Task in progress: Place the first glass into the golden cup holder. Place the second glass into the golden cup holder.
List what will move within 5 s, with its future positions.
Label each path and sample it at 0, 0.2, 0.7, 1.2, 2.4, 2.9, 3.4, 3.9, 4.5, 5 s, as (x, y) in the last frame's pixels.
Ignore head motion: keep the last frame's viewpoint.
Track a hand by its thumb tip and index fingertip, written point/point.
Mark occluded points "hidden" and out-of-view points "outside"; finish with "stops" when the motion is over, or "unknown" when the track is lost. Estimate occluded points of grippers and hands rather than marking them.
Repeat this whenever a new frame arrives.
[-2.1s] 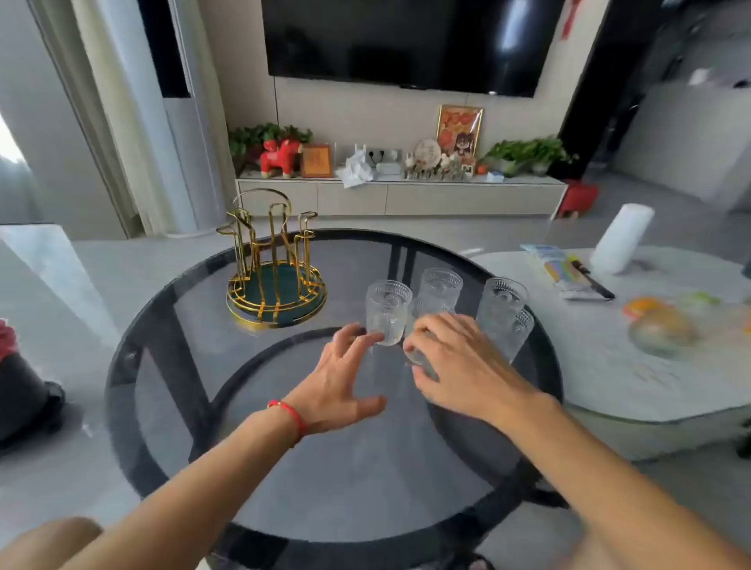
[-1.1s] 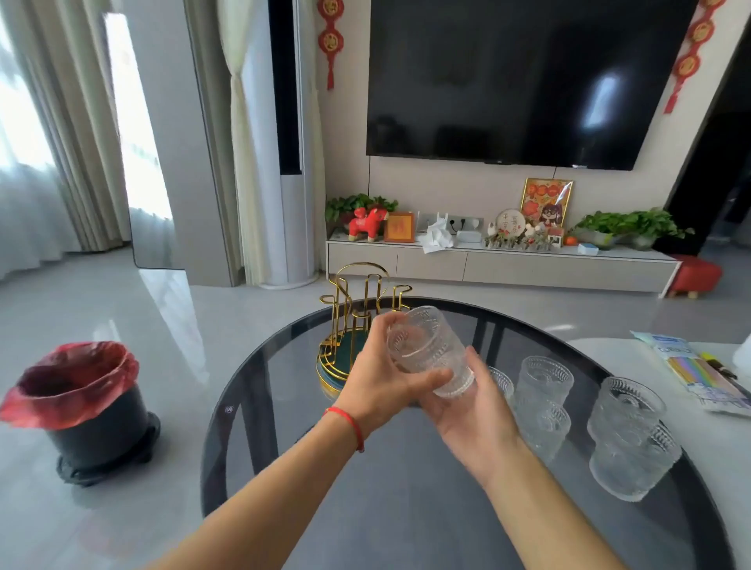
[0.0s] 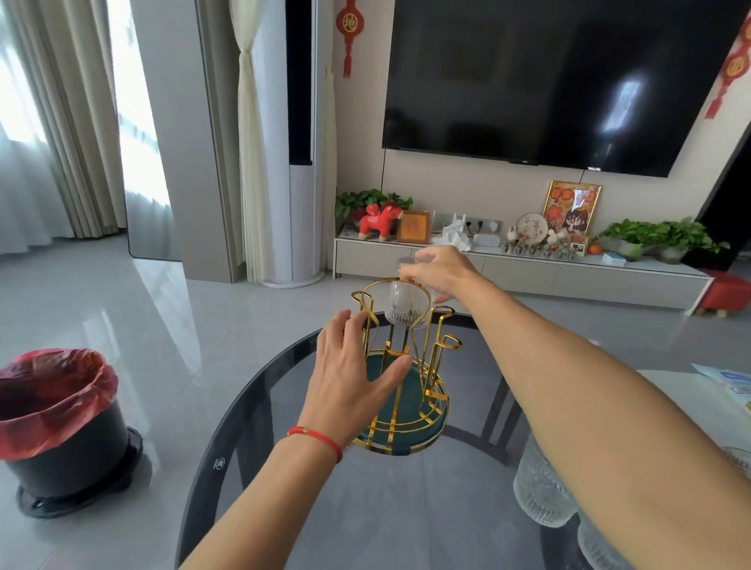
clear ribbed glass: (407, 299) (403, 307) (402, 315) stops
clear ribbed glass: (546, 484) (546, 484) (546, 484) (546, 484) (468, 455) (417, 351) (364, 244) (358, 290) (363, 320) (363, 327)
left hand: (407, 355)/(368, 309) (401, 356)/(369, 312) (406, 354)/(372, 311) (402, 376)/(374, 316) (468, 441)/(449, 434) (331, 327)/(347, 335) (320, 345)/(321, 331) (353, 356)/(340, 318) (375, 373)/(352, 310) (371, 383)/(357, 325)
right hand: (399, 274)/(411, 258) (397, 295)/(403, 278) (395, 313)/(397, 291) (432, 274)/(428, 261) (494, 486)/(486, 417) (392, 389)/(403, 296) (344, 243)/(382, 205) (342, 294)/(367, 267) (350, 329)/(372, 300) (378, 265)/(381, 266)

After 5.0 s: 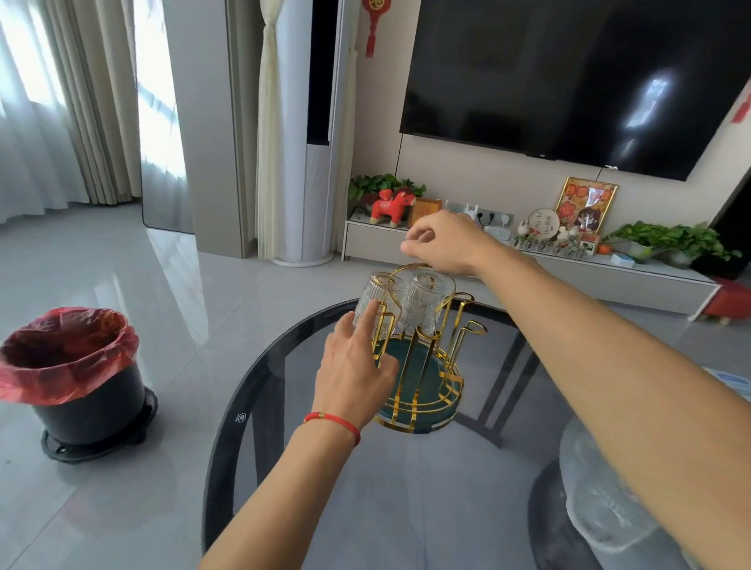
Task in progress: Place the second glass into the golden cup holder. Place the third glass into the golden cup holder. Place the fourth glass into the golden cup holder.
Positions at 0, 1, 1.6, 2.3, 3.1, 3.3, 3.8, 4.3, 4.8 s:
clear ribbed glass: (608, 499) (614, 505) (510, 394) (479, 280) (460, 322) (463, 314) stops
clear ribbed glass: (586, 447) (586, 447) (586, 447) (586, 447) (586, 447) (586, 447) (635, 456) (539, 467) (552, 346)
left hand: (388, 353)/(378, 298) (501, 479)/(518, 450) (522, 402)/(479, 347) (423, 375)/(439, 326) (420, 378)/(439, 325) (418, 391)/(444, 327) (473, 470)/(495, 429) (521, 438)/(486, 411) (429, 394)/(435, 330)
right hand: (402, 244)/(403, 245) (621, 537)/(571, 459) (497, 433)/(485, 348) (459, 271)/(494, 245) (453, 315)/(468, 281) (501, 320)/(504, 305) (598, 447)/(600, 394) (537, 470)/(531, 421) (520, 339)/(562, 296)

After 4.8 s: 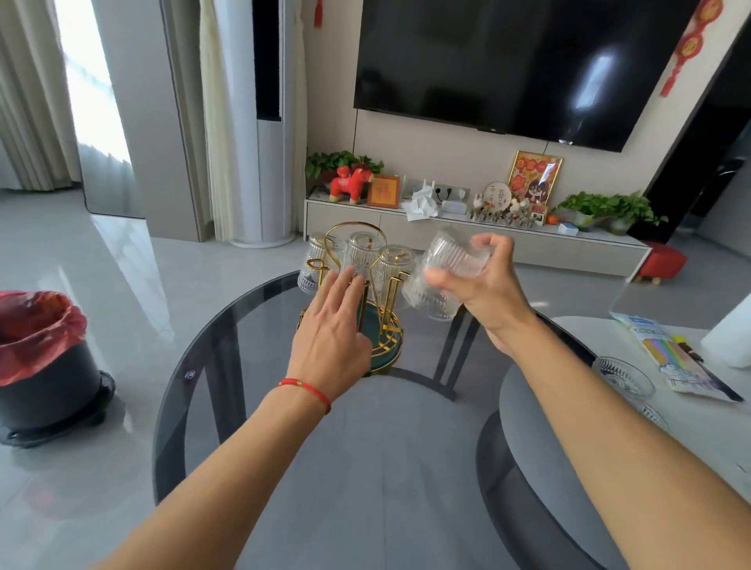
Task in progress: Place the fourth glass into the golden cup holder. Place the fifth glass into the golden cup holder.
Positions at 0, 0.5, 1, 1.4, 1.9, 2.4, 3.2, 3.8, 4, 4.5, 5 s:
clear ribbed glass: (445, 275) (398, 275) (392, 300) stops
clear ribbed glass: (643, 420) (643, 420) (643, 420) (643, 420) (705, 463) (693, 496) (356, 340) (300, 253) (304, 269) (307, 288) (312, 285)
left hand: (357, 334)/(361, 277) (350, 337)/(353, 274) (352, 338)/(355, 274) (352, 353)/(364, 291) (531, 466)/(513, 436) (560, 505)/(520, 424) (339, 304)/(331, 276) (265, 312)/(262, 308) (267, 312)/(264, 306) (285, 308)/(279, 301) (330, 326)/(329, 309)
right hand: (426, 275)/(469, 241) (379, 276)/(417, 236) (374, 309)/(401, 261) (414, 317)/(437, 272) (606, 407)/(653, 393) (577, 440)/(580, 400) (340, 347)/(350, 278) (294, 252)/(331, 211) (293, 271)/(328, 231) (295, 283)/(339, 256) (418, 283)/(414, 277)

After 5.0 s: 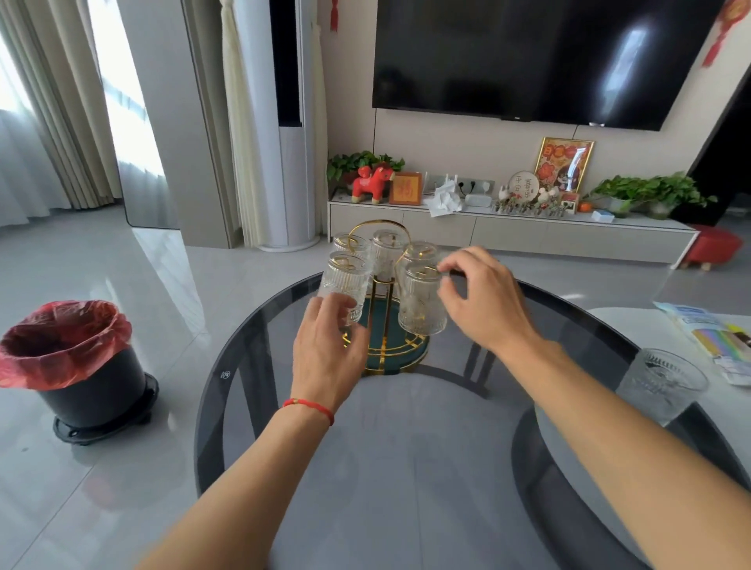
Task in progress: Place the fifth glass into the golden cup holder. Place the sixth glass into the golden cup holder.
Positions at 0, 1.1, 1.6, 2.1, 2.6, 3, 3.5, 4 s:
clear ribbed glass: (658, 388) (520, 407) (404, 363) (368, 260) (356, 303) (333, 295) stops
left hand: (357, 325)/(356, 308) (513, 445)/(477, 379) (391, 335)/(372, 293) (333, 345)/(324, 316) (370, 380)/(377, 358) (372, 381)/(367, 346) (363, 372)/(334, 336) (359, 365)/(332, 330)
right hand: (445, 279)/(440, 273) (502, 400)/(507, 370) (393, 378)/(399, 305) (366, 267)/(406, 214) (358, 309)/(401, 263) (404, 237)/(411, 210) (396, 245)/(382, 215) (391, 255)/(370, 210)

